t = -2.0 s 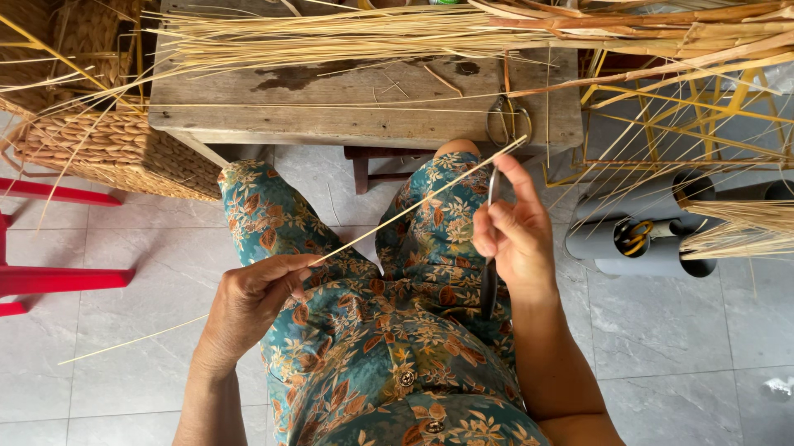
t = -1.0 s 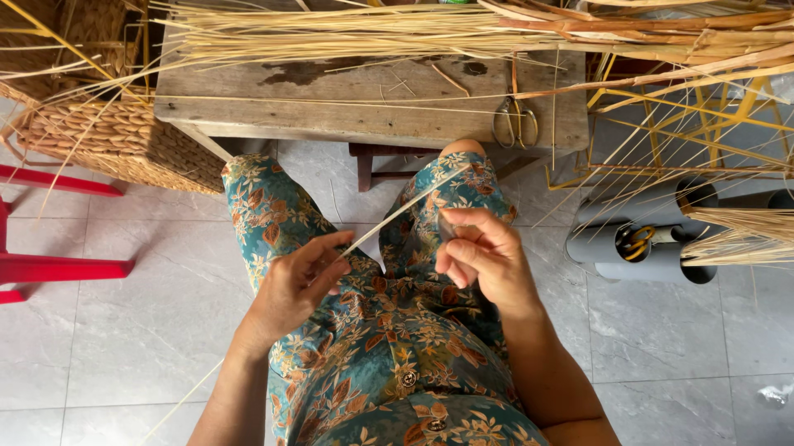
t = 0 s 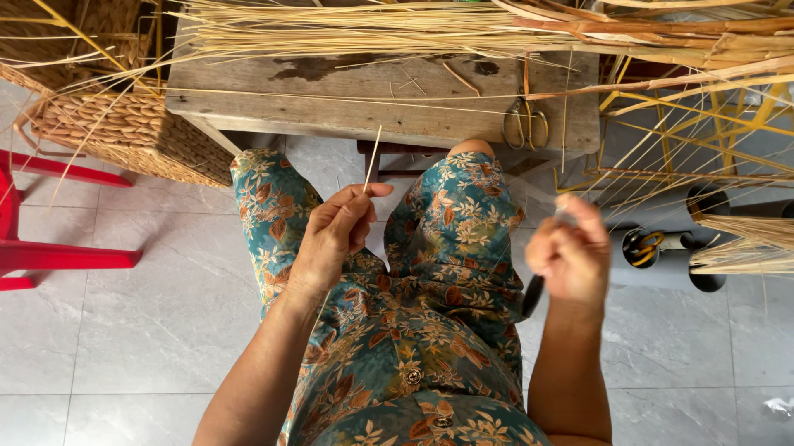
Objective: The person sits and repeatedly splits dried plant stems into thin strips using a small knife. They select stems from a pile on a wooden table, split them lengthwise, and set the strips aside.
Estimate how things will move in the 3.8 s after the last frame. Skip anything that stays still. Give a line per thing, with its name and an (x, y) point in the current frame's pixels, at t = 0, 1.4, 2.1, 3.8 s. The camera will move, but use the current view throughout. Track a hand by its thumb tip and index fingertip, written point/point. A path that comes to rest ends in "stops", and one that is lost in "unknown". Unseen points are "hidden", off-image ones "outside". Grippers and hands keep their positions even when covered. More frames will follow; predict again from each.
small black-handled knife: (543, 263) (517, 240) (444, 232) (473, 263)
thin pale plant strip: (344, 248) (359, 260) (394, 245) hidden
left hand: (362, 197)/(385, 193) (365, 258)/(373, 254) (387, 251)/(392, 248) unknown
right hand: (564, 234)/(567, 202) (527, 192)/(523, 180) (444, 233)/(440, 213) (471, 229)/(454, 214)

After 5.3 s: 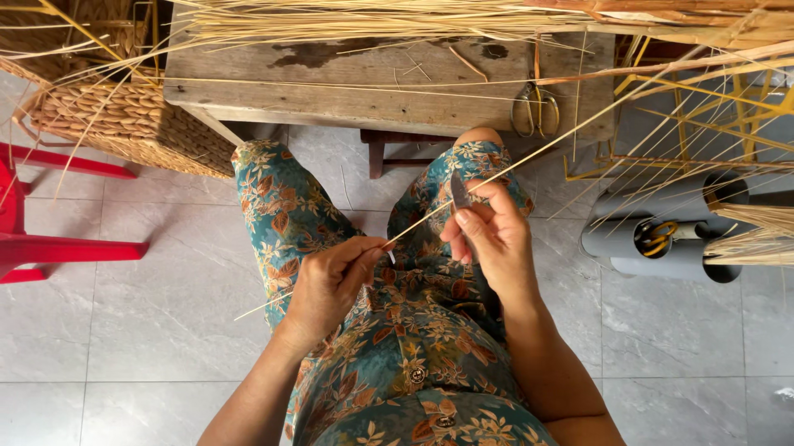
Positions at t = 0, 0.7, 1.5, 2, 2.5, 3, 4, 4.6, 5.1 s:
small black-handled knife: (473, 242) (542, 229) (623, 240) (436, 233) (524, 231) (615, 228) (497, 235) (547, 231) (481, 252)
long thin pale plant strip: (478, 187) (447, 213) (359, 222) (443, 210) (447, 212) (415, 237) (434, 208) (367, 242) (377, 259)
left hand: (379, 252)/(388, 244) (326, 272)/(334, 261) (299, 267)/(307, 253) (376, 253)/(383, 243) (337, 267)/(345, 258) (312, 276)/(320, 264) (340, 264)/(350, 256) (297, 287)/(306, 275) (301, 280)/(310, 264)
right hand: (461, 212)/(460, 191) (544, 187)/(541, 171) (650, 190)/(662, 167) (432, 232)/(428, 213) (523, 190)/(519, 178) (648, 181)/(651, 169) (492, 194)/(490, 178) (566, 187)/(564, 159) (469, 215)/(454, 193)

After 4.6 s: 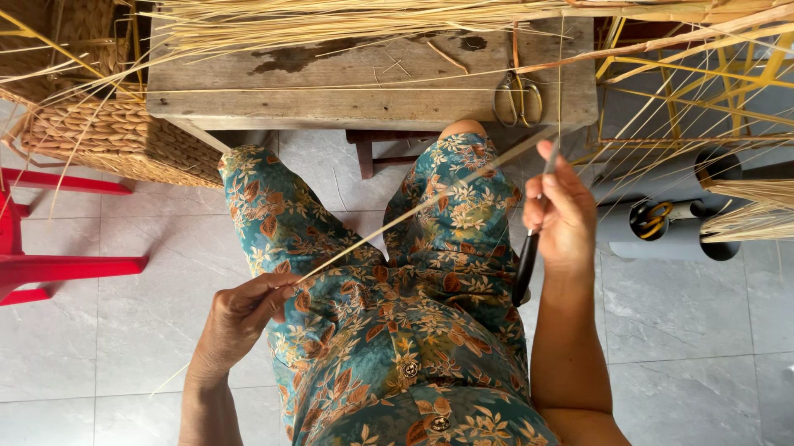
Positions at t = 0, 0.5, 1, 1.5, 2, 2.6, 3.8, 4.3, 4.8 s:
small black-handled knife: (536, 223) (468, 248) (470, 254) (473, 261) (457, 298) stops
long thin pale plant strip: (357, 245) (365, 261) (304, 307) (298, 299) (298, 305) (298, 310) (298, 310) (300, 307) (303, 298)
left hand: (290, 294)/(298, 282) (293, 287)/(301, 270) (427, 225)/(431, 205) (415, 231)/(419, 205) (424, 236)/(424, 215) (427, 236)/(427, 218) (430, 241)/(427, 226) (428, 239)/(427, 222) (422, 236)/(424, 217)
right hand: (552, 177)/(549, 149) (454, 212)/(439, 191) (396, 273)/(390, 272) (482, 228)/(453, 195) (463, 263)/(445, 206) (469, 268)/(450, 209) (467, 275)/(450, 216) stops

